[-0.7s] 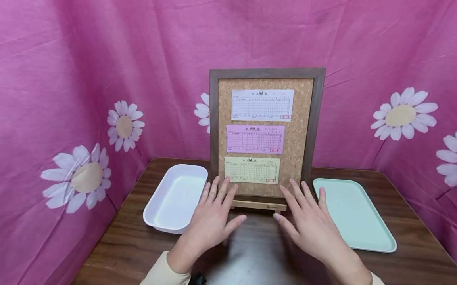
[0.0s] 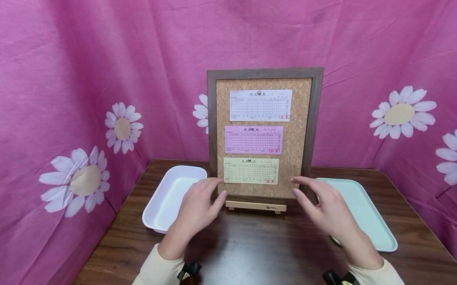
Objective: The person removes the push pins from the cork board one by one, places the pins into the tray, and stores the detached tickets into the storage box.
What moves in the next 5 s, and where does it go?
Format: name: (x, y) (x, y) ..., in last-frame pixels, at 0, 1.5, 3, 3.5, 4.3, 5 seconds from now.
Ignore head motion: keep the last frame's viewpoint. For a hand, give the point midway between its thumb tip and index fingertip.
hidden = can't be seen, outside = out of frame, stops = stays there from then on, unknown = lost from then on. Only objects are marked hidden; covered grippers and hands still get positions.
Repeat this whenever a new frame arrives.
left hand: (228, 188) (216, 154) (223, 135) (226, 131) (229, 126) (235, 122)
right hand: (301, 186) (296, 157) (286, 132) (285, 123) (275, 114) (273, 111)

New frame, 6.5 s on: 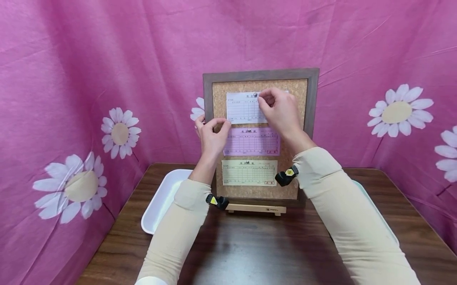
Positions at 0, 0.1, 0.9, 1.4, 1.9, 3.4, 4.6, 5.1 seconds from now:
white paper ticket: (256, 108) (256, 108) (256, 108) (252, 108) (252, 108) (251, 107) (234, 108) (226, 110)
small metal push pin: (256, 94) (256, 94) (255, 94) (255, 95) (255, 94) (267, 99) (277, 111) (283, 116)
left hand: (233, 122) (233, 122) (233, 122) (233, 122) (233, 122) (228, 122) (209, 118) (203, 119)
right hand: (265, 95) (265, 94) (262, 93) (263, 93) (262, 93) (275, 99) (286, 110) (292, 114)

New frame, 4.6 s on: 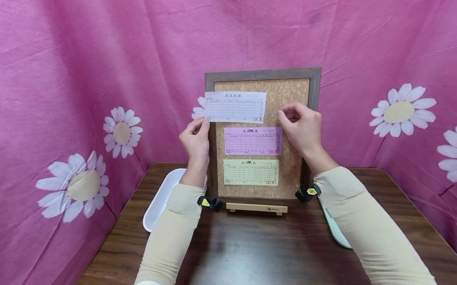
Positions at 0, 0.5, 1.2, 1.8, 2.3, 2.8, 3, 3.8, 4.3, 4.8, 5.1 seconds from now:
white paper ticket: (236, 108) (228, 110) (218, 106) (209, 108) (203, 109) (197, 111) (194, 113) (185, 126) (181, 135) (179, 147) (170, 152)
small metal push pin: (279, 111) (285, 116) (293, 118) (308, 122) (316, 125) (326, 129) (329, 131) (343, 139) (346, 149) (345, 157) (344, 162)
left hand: (211, 118) (204, 118) (196, 118) (188, 120) (181, 122) (176, 124) (174, 126) (164, 138) (160, 147) (158, 158) (156, 163)
right hand: (288, 110) (293, 114) (302, 117) (318, 122) (327, 125) (336, 129) (340, 131) (355, 140) (357, 150) (356, 159) (354, 165)

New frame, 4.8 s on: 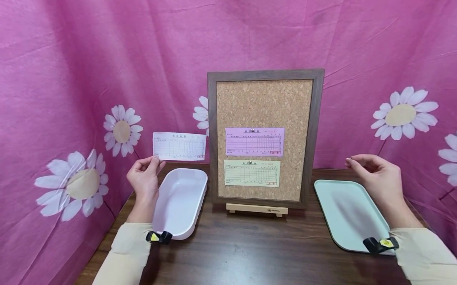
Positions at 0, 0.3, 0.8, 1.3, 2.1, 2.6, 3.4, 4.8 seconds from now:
white paper ticket: (179, 146) (170, 152) (175, 162) (174, 170) (174, 179) (175, 185) (183, 190) (183, 190)
small metal push pin: (346, 159) (345, 164) (342, 168) (342, 171) (339, 182) (339, 189) (340, 192) (339, 195)
left hand: (158, 157) (157, 162) (157, 171) (158, 179) (153, 185) (156, 188) (155, 188) (157, 182)
right hand: (358, 162) (355, 167) (353, 171) (353, 174) (350, 185) (348, 192) (349, 194) (353, 189)

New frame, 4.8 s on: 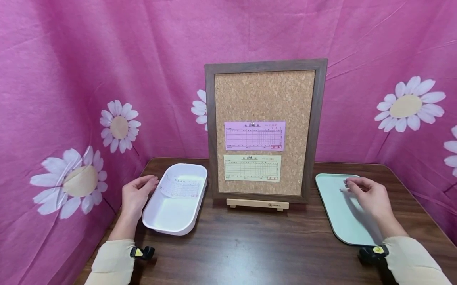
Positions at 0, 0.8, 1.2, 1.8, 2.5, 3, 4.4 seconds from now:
left hand: (156, 179) (164, 173) (170, 171) (176, 170) (189, 168) (196, 166) (209, 155)
right hand: (356, 183) (348, 175) (344, 173) (338, 171) (327, 167) (325, 165) (305, 156)

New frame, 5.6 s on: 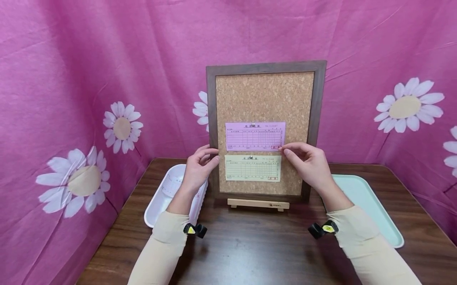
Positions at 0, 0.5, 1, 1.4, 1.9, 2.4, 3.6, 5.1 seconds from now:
left hand: (223, 155) (227, 155) (229, 155) (231, 154) (233, 153) stops
right hand: (289, 150) (288, 147) (285, 144) (284, 144) (281, 143) (274, 139) (262, 127) (259, 125)

